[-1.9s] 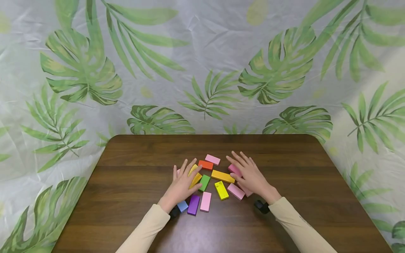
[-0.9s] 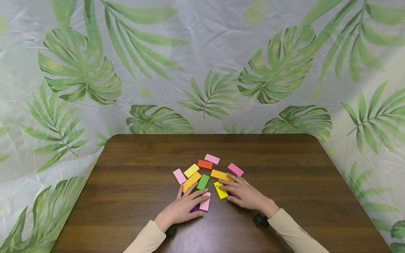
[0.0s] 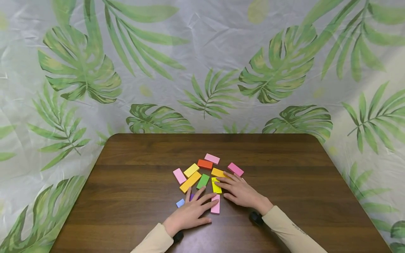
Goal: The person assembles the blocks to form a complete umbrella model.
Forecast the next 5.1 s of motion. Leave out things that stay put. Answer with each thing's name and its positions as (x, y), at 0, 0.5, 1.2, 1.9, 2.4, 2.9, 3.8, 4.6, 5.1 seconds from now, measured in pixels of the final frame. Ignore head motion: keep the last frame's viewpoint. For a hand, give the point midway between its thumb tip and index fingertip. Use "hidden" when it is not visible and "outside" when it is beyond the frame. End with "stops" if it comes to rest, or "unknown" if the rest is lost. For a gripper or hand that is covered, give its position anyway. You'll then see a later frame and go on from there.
light pink block: (212, 159) (212, 159) (212, 159) (212, 159) (212, 159) (213, 159) (211, 166) (213, 169) (213, 169)
long orange block: (221, 174) (221, 174) (221, 173) (231, 171) hidden hidden hidden (233, 169) (233, 169)
dark pink block: (235, 169) (235, 169) (235, 169) (243, 167) stops
right hand: (222, 188) (222, 189) (225, 183) (234, 180) (223, 174) (219, 172) (219, 175) (220, 179) (220, 179)

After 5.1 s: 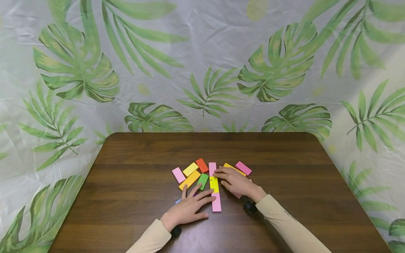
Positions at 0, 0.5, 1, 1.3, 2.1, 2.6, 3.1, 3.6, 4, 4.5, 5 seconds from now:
long orange block: (235, 169) (235, 169) (235, 169) (229, 168) (231, 171) (231, 170) (228, 170) (226, 165) (223, 160) stops
right hand: (220, 178) (221, 176) (228, 175) (231, 175) (233, 173) (234, 172) (233, 172) (231, 166) (229, 160) stops

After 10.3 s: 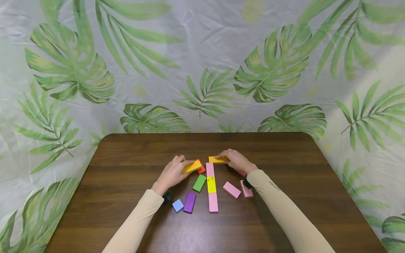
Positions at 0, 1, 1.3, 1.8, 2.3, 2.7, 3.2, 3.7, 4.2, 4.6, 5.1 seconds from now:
long orange block: (192, 167) (198, 155) (199, 155) (200, 156) (202, 157) (199, 157) stops
red block: (201, 169) (201, 169) (201, 169) (201, 169) (201, 169) (196, 169) (192, 171) (190, 167) stops
left hand: (194, 167) (200, 154) (201, 155) (201, 155) (207, 160) (201, 162) (200, 163) (204, 165) stops

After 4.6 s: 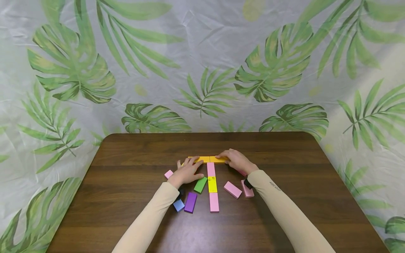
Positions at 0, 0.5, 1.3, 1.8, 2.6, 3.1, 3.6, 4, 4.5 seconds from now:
dark pink block: (242, 172) (242, 172) (242, 172) (242, 172) (242, 172) (242, 172) (241, 169) (240, 168) (239, 162)
right hand: (223, 158) (224, 158) (223, 158) (224, 157) (232, 157) (235, 160) (239, 167) (239, 167) (238, 161)

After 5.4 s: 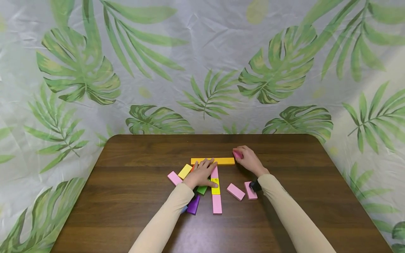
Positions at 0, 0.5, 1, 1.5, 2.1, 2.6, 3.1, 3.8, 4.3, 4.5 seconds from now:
right hand: (237, 153) (237, 153) (238, 154) (240, 154) (243, 164) (244, 176) (247, 186) (246, 183) stops

